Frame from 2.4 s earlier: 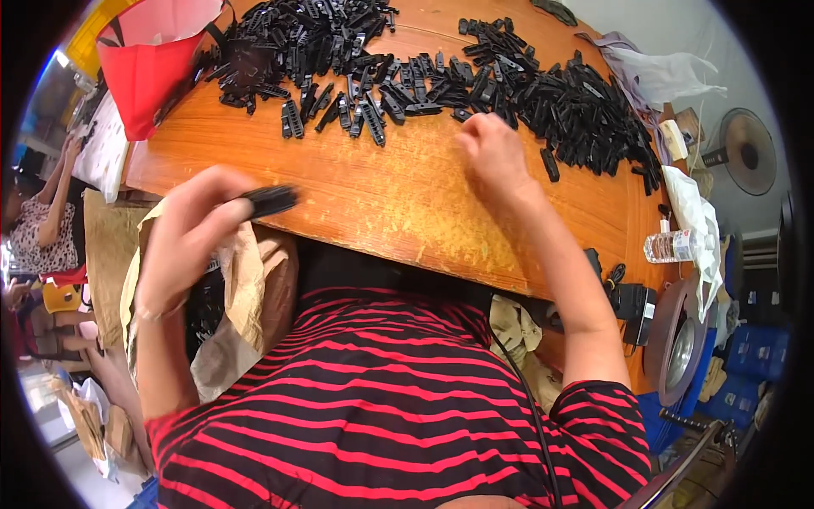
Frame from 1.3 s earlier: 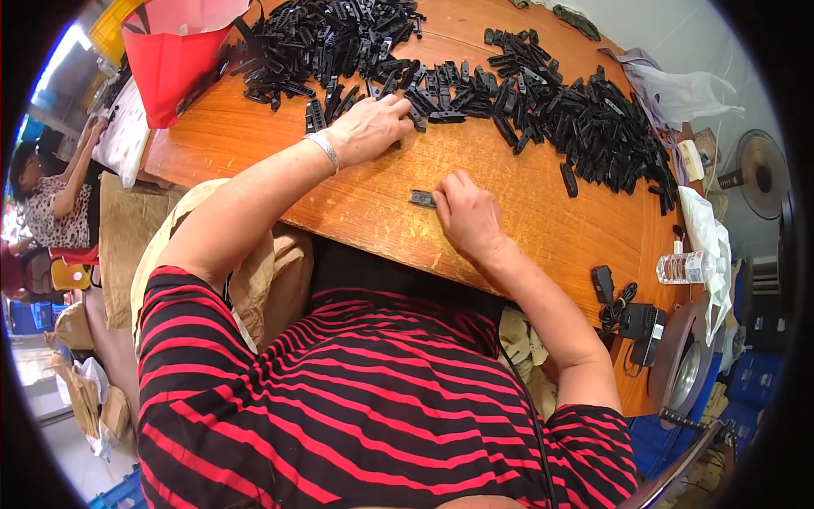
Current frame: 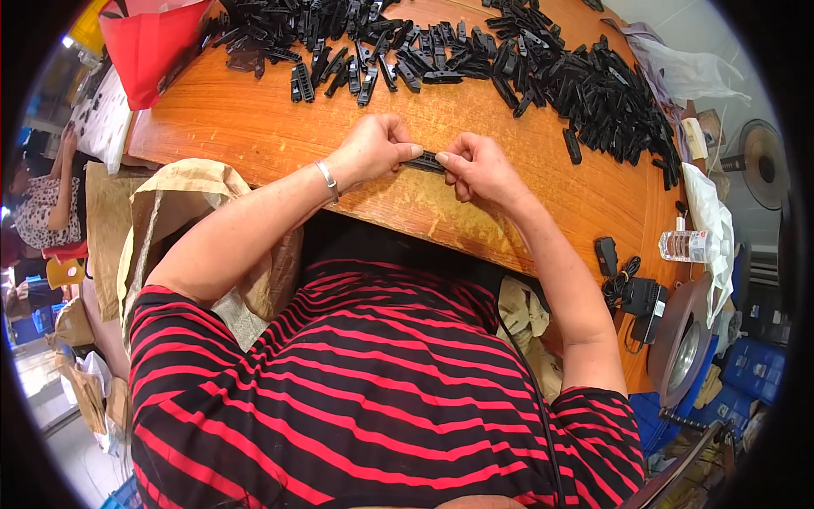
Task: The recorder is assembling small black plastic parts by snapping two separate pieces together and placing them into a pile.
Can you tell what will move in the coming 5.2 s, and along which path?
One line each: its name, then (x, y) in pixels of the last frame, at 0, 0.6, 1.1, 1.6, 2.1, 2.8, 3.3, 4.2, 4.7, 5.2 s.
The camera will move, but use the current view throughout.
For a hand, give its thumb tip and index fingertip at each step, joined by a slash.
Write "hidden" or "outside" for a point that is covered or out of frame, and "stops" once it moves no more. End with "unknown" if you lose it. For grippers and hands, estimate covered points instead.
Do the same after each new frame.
black plastic clip base: (426, 164) (431, 162) (428, 152) (438, 163) (189, 245) hidden hidden hidden hidden hidden
black plastic clip lever: (427, 157) (431, 157) (430, 145) (438, 157) (189, 239) hidden hidden hidden hidden hidden
black plastic clip base: hidden hidden hidden (506, 94) (502, 86) (401, 148) (402, 152) (405, 155) (397, 161) hidden
black plastic clip lever: hidden hidden hidden hidden hidden (369, 64) (411, 105) (407, 148) (397, 154) hidden
left hand: (418, 147)/(403, 148) (422, 147)/(402, 142) (426, 140)/(402, 129) (429, 154)/(407, 161) (183, 256)/(180, 242) (373, 85)/(366, 77) (401, 108)/(402, 99) (398, 139)/(386, 137) (375, 146)/(359, 144) (179, 255)/(172, 246)
right hand: (439, 152)/(448, 160) (440, 155)/(455, 162) (439, 149)/(455, 158) (448, 152)/(456, 158) (503, 98)/(513, 88) (409, 161)/(414, 151) (425, 108)/(417, 120) (415, 146)/(435, 150) (434, 144)/(449, 152) (510, 111)/(513, 103)

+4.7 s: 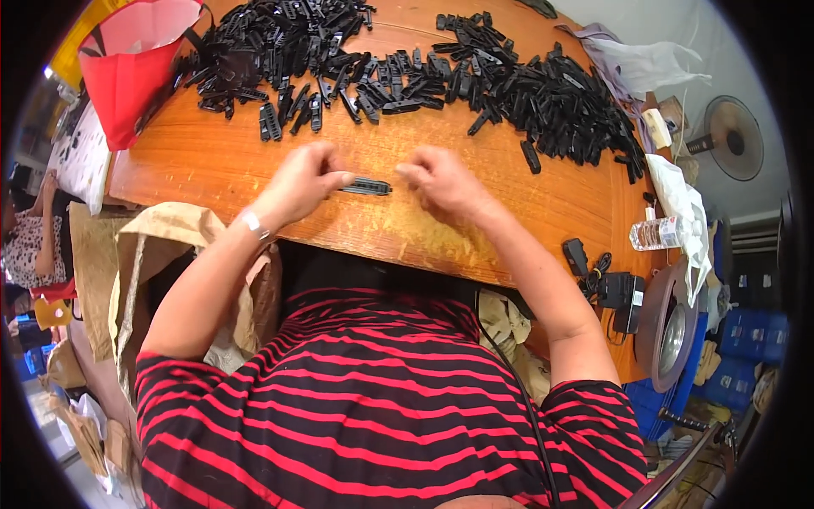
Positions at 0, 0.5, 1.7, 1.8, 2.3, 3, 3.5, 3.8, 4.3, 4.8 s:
black plastic clip base: (478, 123) (467, 128) (375, 173) (379, 176) (374, 178) (382, 176) (327, 204) (316, 210) hidden hidden
black plastic clip lever: hidden hidden (383, 162) (386, 165) (379, 172) (384, 168) (331, 196) (322, 202) hidden hidden
black plastic clip base: (401, 107) (401, 107) (401, 107) (401, 107) (401, 107) (401, 107) (401, 107) (401, 107) (406, 108) (368, 188)
left hand: (345, 177)/(331, 176) (168, 288)/(161, 280) (375, 150)/(364, 152) (378, 156)/(365, 158) (374, 165)/(359, 166) (380, 170)/(371, 176) (325, 211)/(318, 205) (320, 218)/(317, 206) (177, 244)/(172, 223) (310, 121)/(301, 112)
right hand: (401, 170)/(416, 177) (472, 131)/(475, 124) (396, 156)/(400, 162) (395, 162)/(403, 168) (389, 169)/(400, 173) (399, 165)/(406, 159) (353, 201)/(353, 194) (348, 205)/(346, 196) (415, 113)/(415, 102) (378, 185)/(382, 180)

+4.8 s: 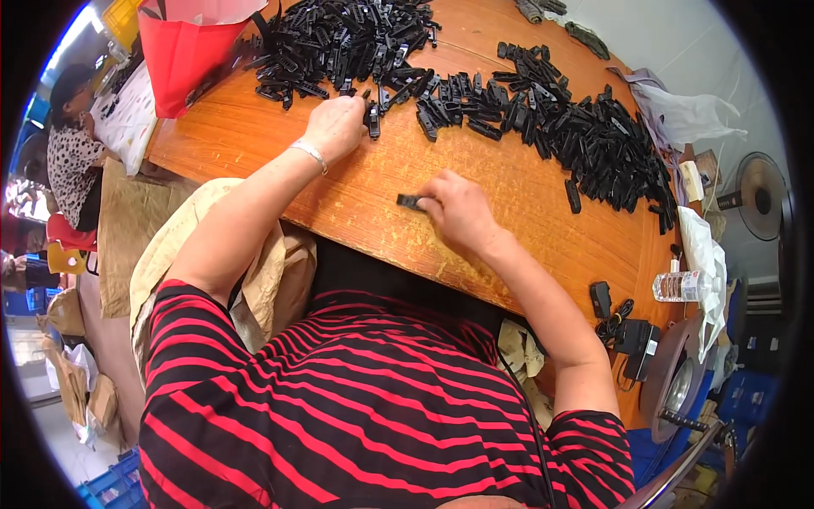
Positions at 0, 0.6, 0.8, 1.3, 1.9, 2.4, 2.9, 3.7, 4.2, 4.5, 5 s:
black plastic clip base: (413, 202) (405, 212) (405, 212) (405, 212) (406, 213) (281, 220) hidden hidden hidden hidden hidden
black plastic clip lever: (354, 112) (391, 144) (401, 161) (408, 201) (407, 207) (282, 212) hidden hidden hidden hidden hidden
black plastic clip base: (426, 123) (426, 123) (426, 123) (426, 123) (426, 123) (426, 123) (419, 141) (407, 184) stops
black plastic clip lever: (374, 122) (374, 122) (374, 122) (374, 122) (374, 122) (374, 122) (374, 122) (399, 146) (406, 158) (408, 179) (406, 181)
left hand: (363, 127)/(355, 116) (376, 157)/(372, 142) (391, 168)/(386, 149) (400, 193)/(389, 191) (396, 200)/(380, 196) (256, 215)/(240, 210) (308, 142)/(305, 133) (385, 155)/(390, 143) (406, 155)/(408, 147) (404, 163)/(393, 164) (402, 176)/(387, 172)
right hand: (422, 201)/(427, 197) (417, 164)/(424, 148) (420, 157)/(421, 156) (420, 198)/(427, 205) (417, 207)/(431, 205) (430, 161)/(443, 160) (422, 152)/(432, 143) (417, 155)/(424, 129) (425, 163)/(431, 172) (422, 177)/(432, 186) (417, 184)/(431, 190)

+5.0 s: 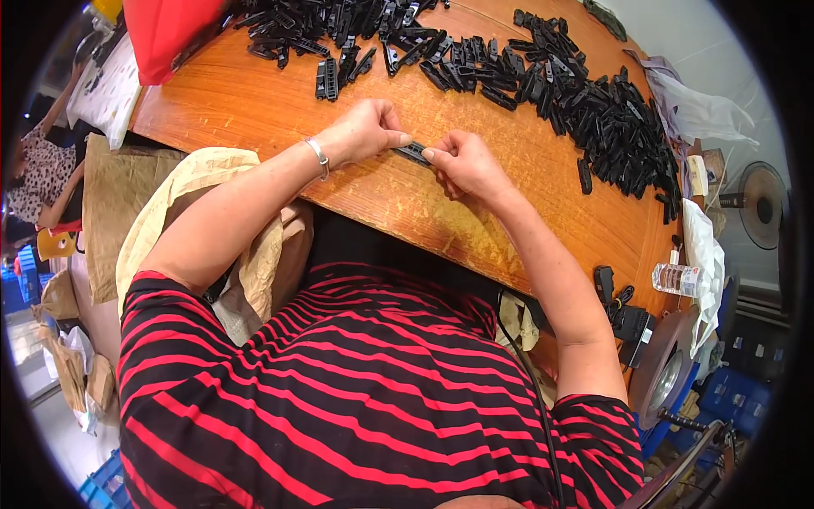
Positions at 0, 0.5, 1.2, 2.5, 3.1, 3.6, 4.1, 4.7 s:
black plastic clip base: (435, 76) (435, 76) (427, 85) (394, 153) (391, 151) (376, 165) hidden hidden
black plastic clip lever: hidden hidden hidden (396, 142) (391, 146) (377, 153) hidden hidden
black plastic clip base: hidden hidden hidden (499, 98) (499, 98) (499, 98) (482, 103) (394, 153)
left hand: (408, 141)/(391, 137) (389, 140)/(370, 130) (286, 85)/(277, 78) (395, 132)/(382, 133) (383, 134)/(368, 132) (355, 148)/(336, 137) (214, 196)/(204, 192) (356, 92)/(349, 82)
right hand: (424, 151)/(438, 158) (423, 149)/(436, 156) (438, 99)/(440, 89) (401, 134)/(417, 143) (391, 142)/(414, 147) (419, 133)/(436, 140) (482, 110)/(494, 100) (400, 140)/(411, 127)

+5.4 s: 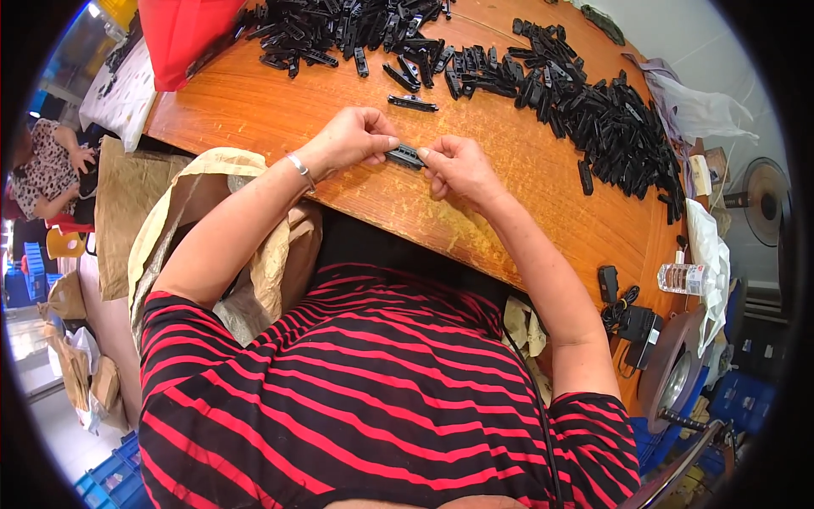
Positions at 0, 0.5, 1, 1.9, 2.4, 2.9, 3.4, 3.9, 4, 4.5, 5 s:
black plastic clip base: (453, 84) (453, 84) (453, 84) (443, 112) (416, 151) (416, 153) (416, 155) (392, 154) (351, 147) hidden hidden
black plastic clip lever: (412, 103) (412, 103) (412, 103) (412, 103) (418, 118) (419, 145) (417, 147) (393, 147) (353, 138) hidden hidden
black plastic clip base: hidden hidden hidden hidden hidden hidden hidden hidden hidden (482, 89) (420, 136)
left hand: (397, 141)/(391, 140) (395, 145)/(384, 145) (384, 152)/(370, 147) (372, 104)/(370, 91) (394, 115)/(389, 111) (409, 132)/(400, 134) (407, 138)/(396, 136) (382, 139)/(368, 131) (331, 138)/(310, 129) (226, 186)/(217, 177) (391, 84)/(399, 70)
right hand: (417, 150)/(423, 161) (413, 154)/(426, 160) (415, 160)/(429, 167) (456, 114)/(463, 109) (440, 116)/(449, 112) (432, 141)/(439, 147) (427, 146)/(439, 152) (438, 144)/(451, 151) (460, 118)/(470, 119) (480, 94)/(484, 85) (425, 146)/(430, 135)

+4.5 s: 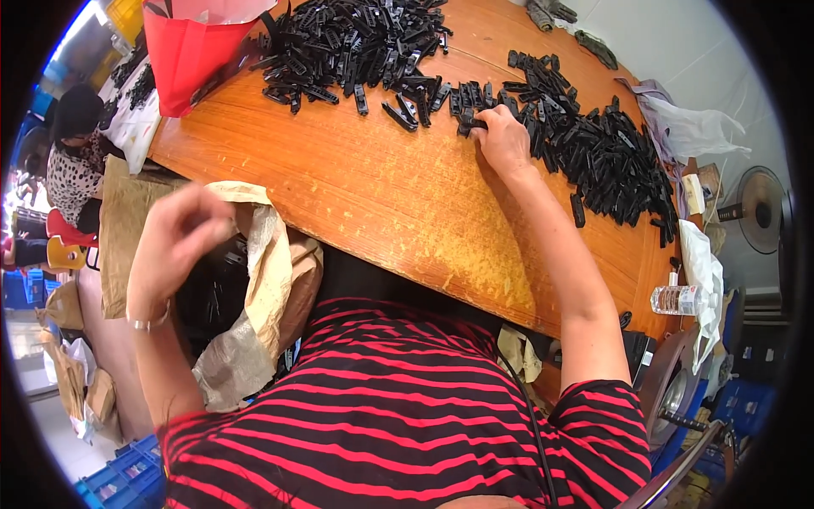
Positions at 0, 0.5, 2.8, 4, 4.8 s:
black plastic clip base: (474, 123) (415, 174) (333, 207) hidden hidden
black plastic clip lever: (397, 117) (396, 117) (336, 200) hidden hidden
black plastic clip base: hidden (462, 120) (462, 120) (398, 194) (404, 194)
black plastic clip lever: hidden hidden hidden (401, 118) (406, 182)
left hand: (230, 229)/(221, 220) (386, 121)/(393, 107) (307, 198)/(283, 187) (391, 113)/(395, 106) (400, 173)/(388, 175)
right hand: (472, 129)/(476, 120) (419, 183)/(424, 172) (451, 157)/(464, 161) (407, 187)/(413, 184) (420, 177)/(427, 185)

